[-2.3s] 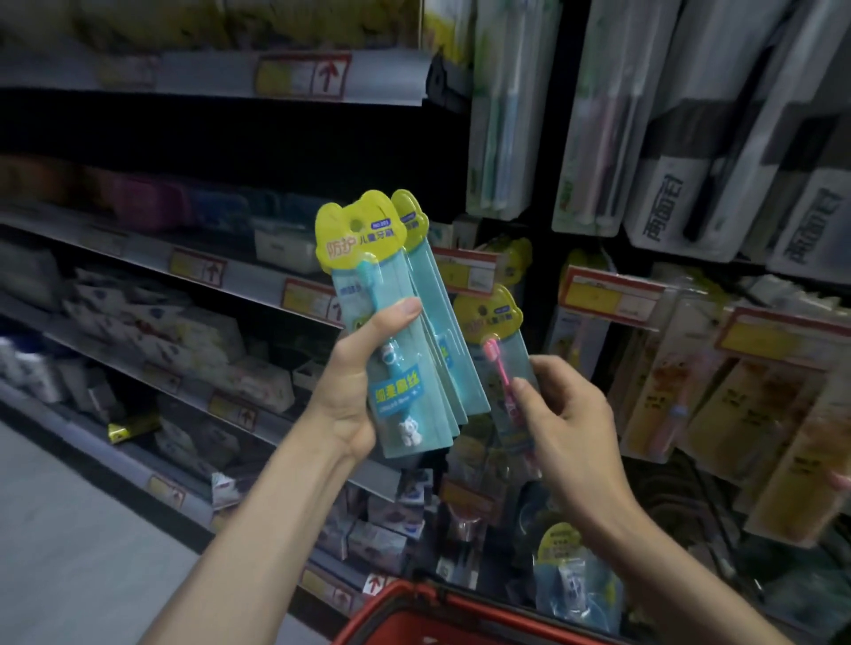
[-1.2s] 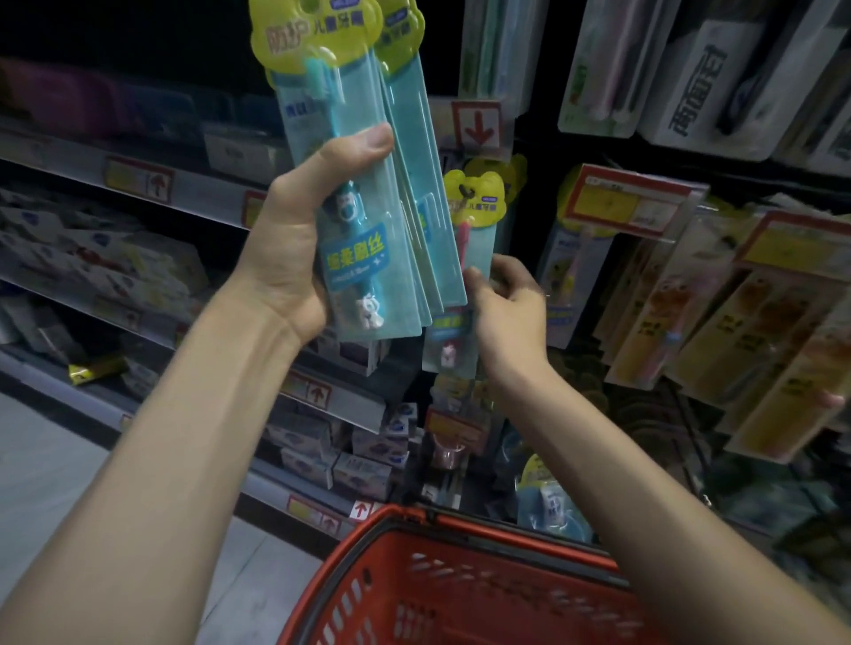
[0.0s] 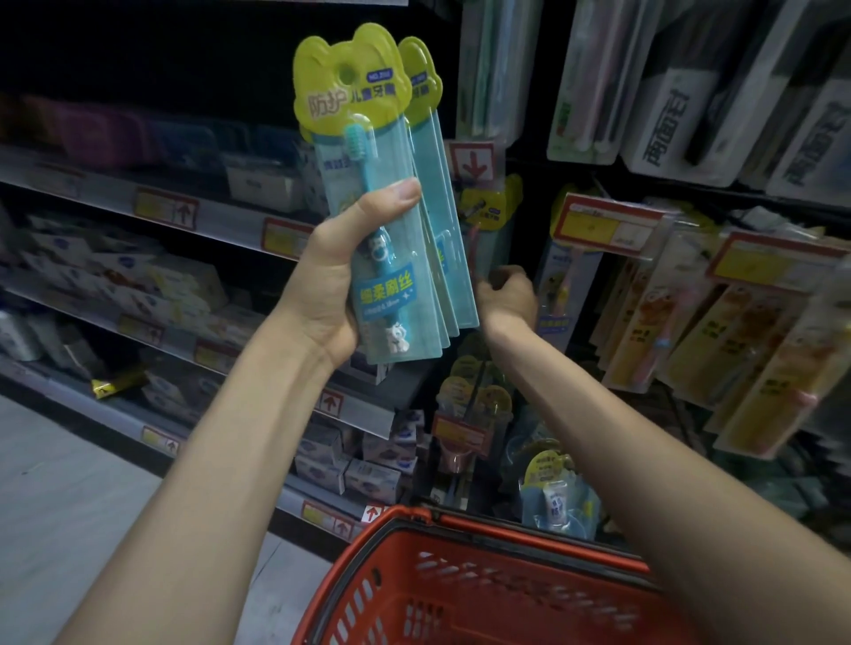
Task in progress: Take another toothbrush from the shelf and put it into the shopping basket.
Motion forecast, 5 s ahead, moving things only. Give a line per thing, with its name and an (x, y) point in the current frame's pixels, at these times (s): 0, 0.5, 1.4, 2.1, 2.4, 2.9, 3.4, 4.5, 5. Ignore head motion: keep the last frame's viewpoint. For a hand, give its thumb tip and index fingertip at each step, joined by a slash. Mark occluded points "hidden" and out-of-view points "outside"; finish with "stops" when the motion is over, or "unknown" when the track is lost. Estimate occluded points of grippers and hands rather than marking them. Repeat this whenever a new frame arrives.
green toothbrush in teal pack: (372, 199) (384, 217) (433, 225) (512, 275) (491, 325) (469, 299) (466, 289) (475, 256) hidden
blue toothbrush in teal pack: hidden hidden (374, 237) (358, 216) (362, 207) (358, 206) (362, 204) (363, 200) (367, 216)
red and yellow price tag: (471, 164) (478, 186) (478, 186) (467, 172) (463, 165) (462, 166) (462, 166) (463, 165) (468, 197)
left hand: (415, 200)/(434, 189) (428, 206)/(437, 192) (437, 191)/(438, 197) (404, 174)/(412, 188) (402, 174)/(408, 183) (401, 166)/(407, 179) (406, 164)/(408, 179) (402, 174)/(405, 180) (413, 193)/(420, 191)
right hand: (483, 278)/(496, 272) (506, 242)/(490, 238) (464, 235)/(451, 228) (533, 299)/(526, 284) (509, 337)/(505, 335) (488, 312)/(491, 309) (481, 299)/(484, 296) (485, 310)/(492, 284) (450, 237)/(437, 236)

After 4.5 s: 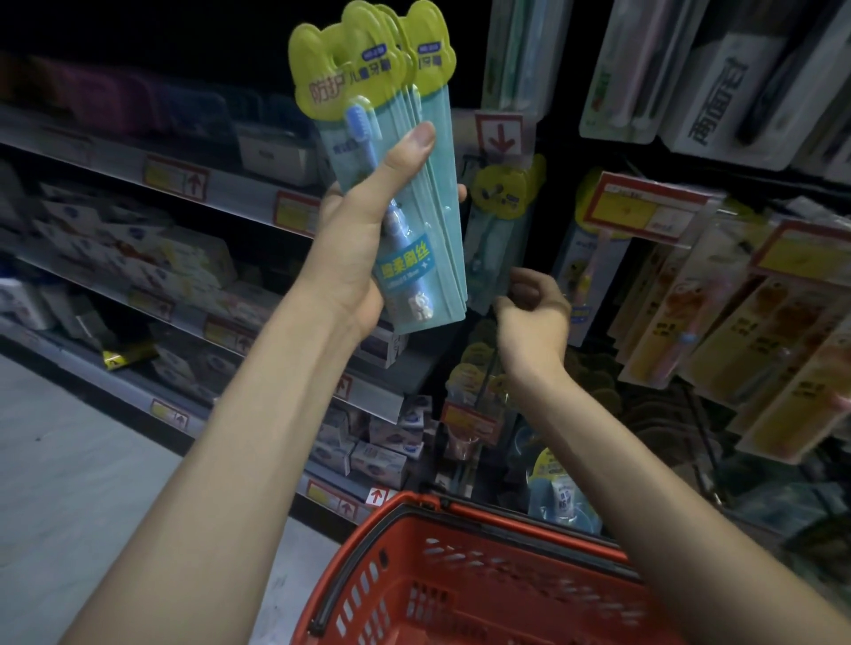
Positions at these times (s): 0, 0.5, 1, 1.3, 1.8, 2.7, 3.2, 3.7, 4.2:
green toothbrush in teal pack: hidden (448, 168) (453, 156) (471, 174) (499, 220) (543, 319) (519, 324) (492, 273) (490, 269)
blue toothbrush in teal pack: (383, 173) (386, 190) (389, 197) (408, 206) (417, 227) (403, 227) (392, 190) (389, 181) (394, 183)
red and yellow price tag: (495, 136) (498, 171) (498, 171) (498, 171) (498, 171) (498, 171) (491, 152) (491, 138) (494, 138)
left hand: (426, 144)/(428, 153) (437, 166)/(443, 165) (440, 174)/(440, 166) (458, 184)/(455, 178) (470, 207)/(465, 199) (457, 206)/(435, 216) (438, 158)/(438, 168) (438, 150)/(444, 152) (443, 153)/(446, 154)
right hand: (502, 296)/(511, 270) (473, 217)/(460, 214) (478, 211)/(459, 211) (492, 216)/(487, 214) (513, 247)/(497, 231) (564, 326)/(558, 317) (533, 331)/(531, 322) (505, 275)/(508, 265) (495, 274)/(501, 274)

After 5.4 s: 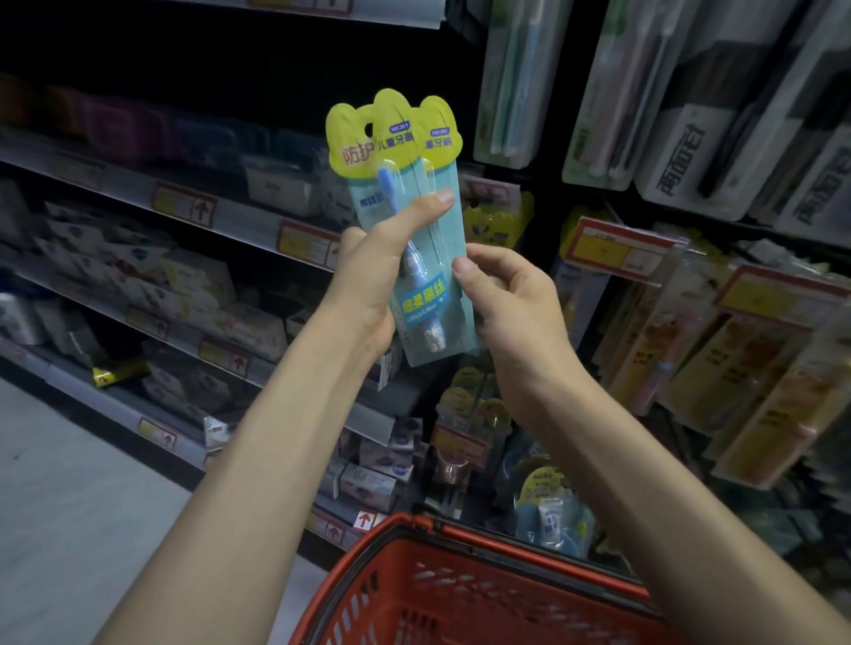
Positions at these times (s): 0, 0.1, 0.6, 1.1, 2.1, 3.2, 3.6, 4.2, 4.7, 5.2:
orange toothbrush in teal pack: (449, 226) (452, 229) (474, 229) (503, 329) (478, 296) (478, 253) hidden hidden hidden hidden
blue toothbrush in teal pack: (403, 233) (399, 229) (402, 232) (392, 230) (397, 229) (408, 236) (479, 317) (484, 302) (477, 305) (461, 306)
left hand: (449, 205)/(444, 213) (448, 204)/(435, 213) (436, 199)/(439, 198) (421, 211)/(433, 188) (429, 214)/(439, 187) (450, 206)/(453, 190) (392, 171)/(442, 183) (398, 179)/(440, 184) (402, 183)/(442, 184) (450, 236)/(457, 201)
right hand: (459, 263)/(451, 256) (463, 267)/(456, 259) (507, 267)/(499, 258) (523, 358)/(524, 353) (493, 310)/(496, 318) (427, 286)/(436, 283) (486, 360)/(500, 354) (490, 330)/(505, 324) (480, 321)/(495, 326) (474, 349)/(491, 339)

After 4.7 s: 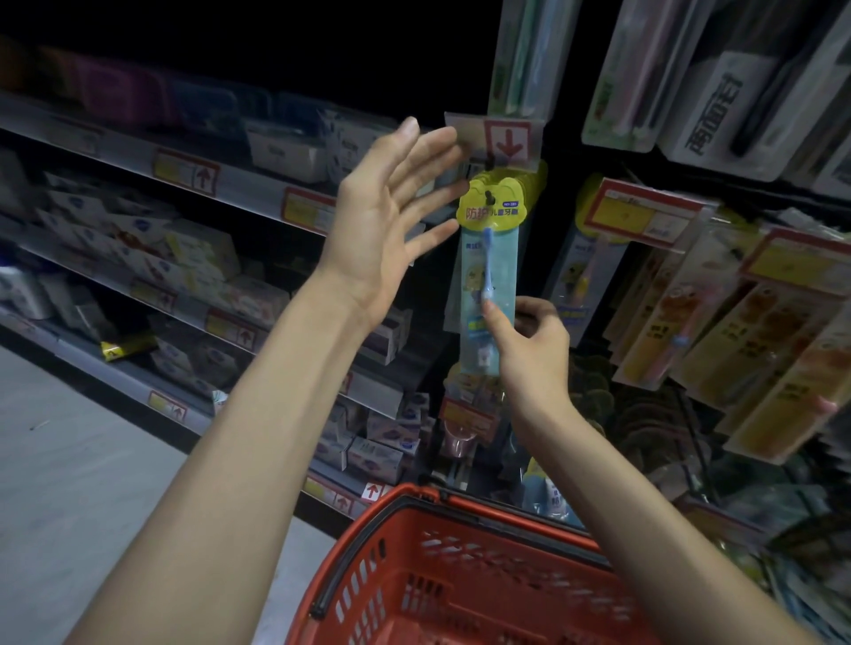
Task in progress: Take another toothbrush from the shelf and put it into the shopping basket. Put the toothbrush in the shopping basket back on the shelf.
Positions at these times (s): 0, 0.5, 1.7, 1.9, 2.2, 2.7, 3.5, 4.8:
bunch of blue toothbrush packs: hidden hidden outside outside outside outside outside (770, 569)
red and yellow price tag: (495, 141) (493, 143) hidden hidden hidden hidden hidden (484, 183)
left hand: (414, 140)/(455, 144) (464, 199)/(471, 161) outside/(539, 578) outside outside outside outside (723, 570)/(672, 502)
right hand: (491, 292)/(507, 297) (485, 321)/(502, 311) outside/(620, 601) outside outside outside outside (719, 558)/(663, 501)

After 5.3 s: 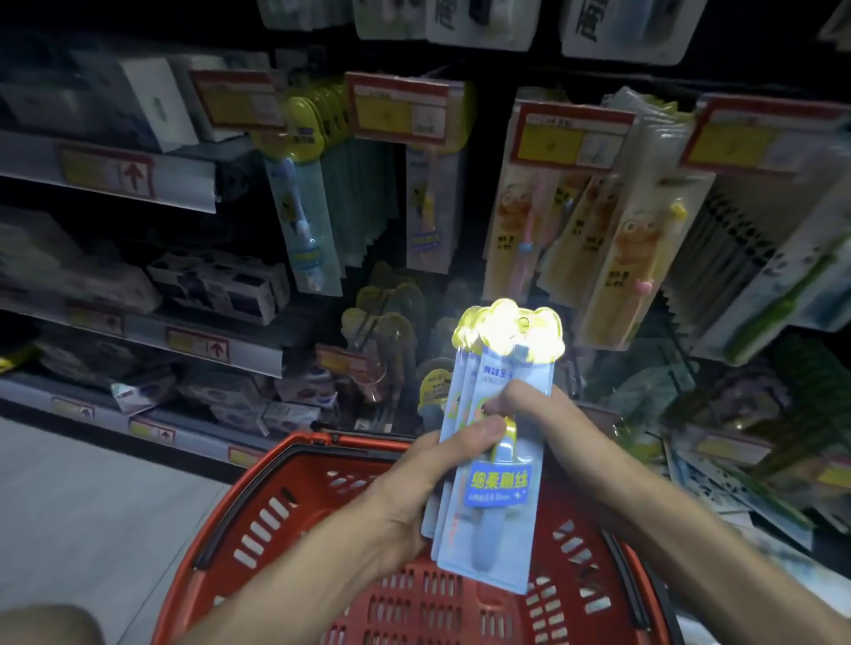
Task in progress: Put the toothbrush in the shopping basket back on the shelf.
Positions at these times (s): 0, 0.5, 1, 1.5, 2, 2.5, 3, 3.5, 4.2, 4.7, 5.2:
bunch of blue toothbrush packs: (485, 446) (437, 424) (421, 415) (356, 377) (279, 262) (247, 111) (235, 35) (276, 77) (268, 70) (264, 65) (256, 41)
blue toothbrush in blue pack: (503, 450) (484, 423) (519, 413) (470, 377) (456, 326) (455, 339) (440, 306) (412, 245) (414, 228) (424, 199) (433, 172)
pink toothbrush in blue pack: hidden hidden (442, 416) (398, 381) (329, 269) (292, 123) (273, 51) (307, 69) (300, 62) (299, 57) (298, 48)
red and yellow price tag: (399, 109) (399, 109) (399, 109) (399, 109) (399, 109) (399, 109) (402, 70) (408, 47) stops
left hand: (516, 441)/(524, 434) (482, 417)/(492, 410) (460, 428)/(478, 406) (419, 399)/(412, 383) (354, 303)/(369, 279) (313, 152)/(333, 142) (314, 109)/(336, 103) (326, 97)/(351, 117) (326, 97)/(339, 121) (327, 98)/(343, 113) (330, 103)/(344, 102)
right hand: (478, 398)/(462, 405) (469, 384)/(473, 382) (491, 371)/(472, 371) (481, 338)/(462, 338) (476, 302)/(458, 298) (472, 312)/(450, 310) (459, 281)/(439, 272) (431, 225)/(430, 214) (435, 206)/(433, 198) (435, 187)/(438, 181) (402, 231)/(440, 183)

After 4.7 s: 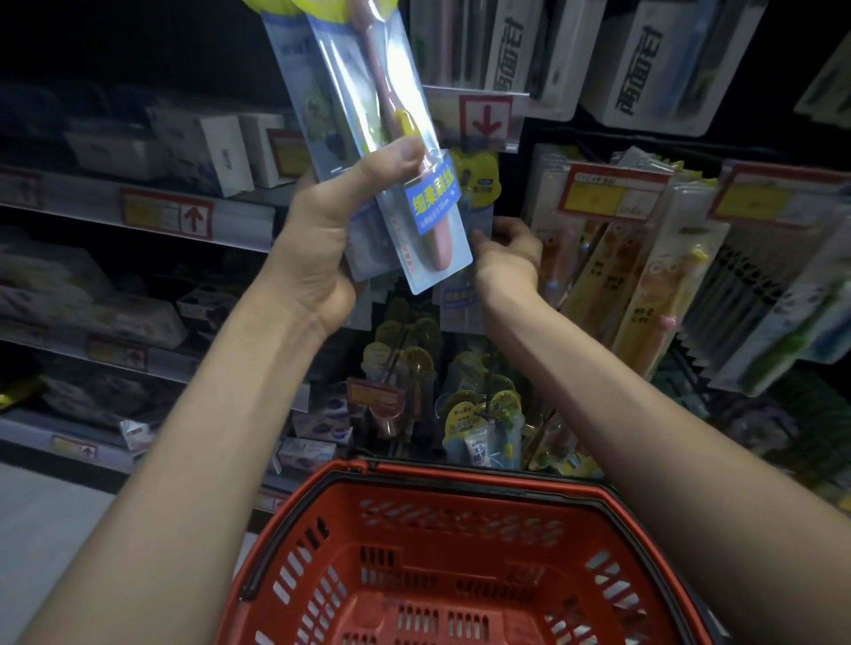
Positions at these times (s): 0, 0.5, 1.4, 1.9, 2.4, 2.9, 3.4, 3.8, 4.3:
bunch of blue toothbrush packs: (372, 133) (368, 116) (353, 123) (343, 120) (343, 128) (333, 100) (337, 101) (345, 115) (347, 122)
blue toothbrush in blue pack: (465, 242) (476, 219) (465, 279) (465, 279) (465, 279) (465, 279) (465, 279) hidden hidden
pink toothbrush in blue pack: (396, 126) (395, 118) (380, 126) (389, 121) (444, 137) (499, 265) (479, 320) (466, 270) (462, 263)
red and yellow price tag: (475, 117) (475, 121) (479, 118) (482, 117) (494, 116) (471, 116) stops
left hand: (421, 160)/(424, 170) (423, 164)/(423, 161) (408, 163)/(421, 149) (417, 163)/(422, 156) (408, 150)/(405, 145) (397, 133)/(401, 126) (397, 127)/(401, 122) (390, 129)/(395, 127) (391, 129)/(394, 125)
right hand: (472, 230)/(473, 225) (443, 270)/(476, 227) (429, 155)/(426, 137) (400, 196)/(433, 162) (431, 214)/(467, 129) (476, 336)/(496, 250) (465, 333)/(478, 295) (454, 288)/(474, 246) (450, 282)/(470, 240)

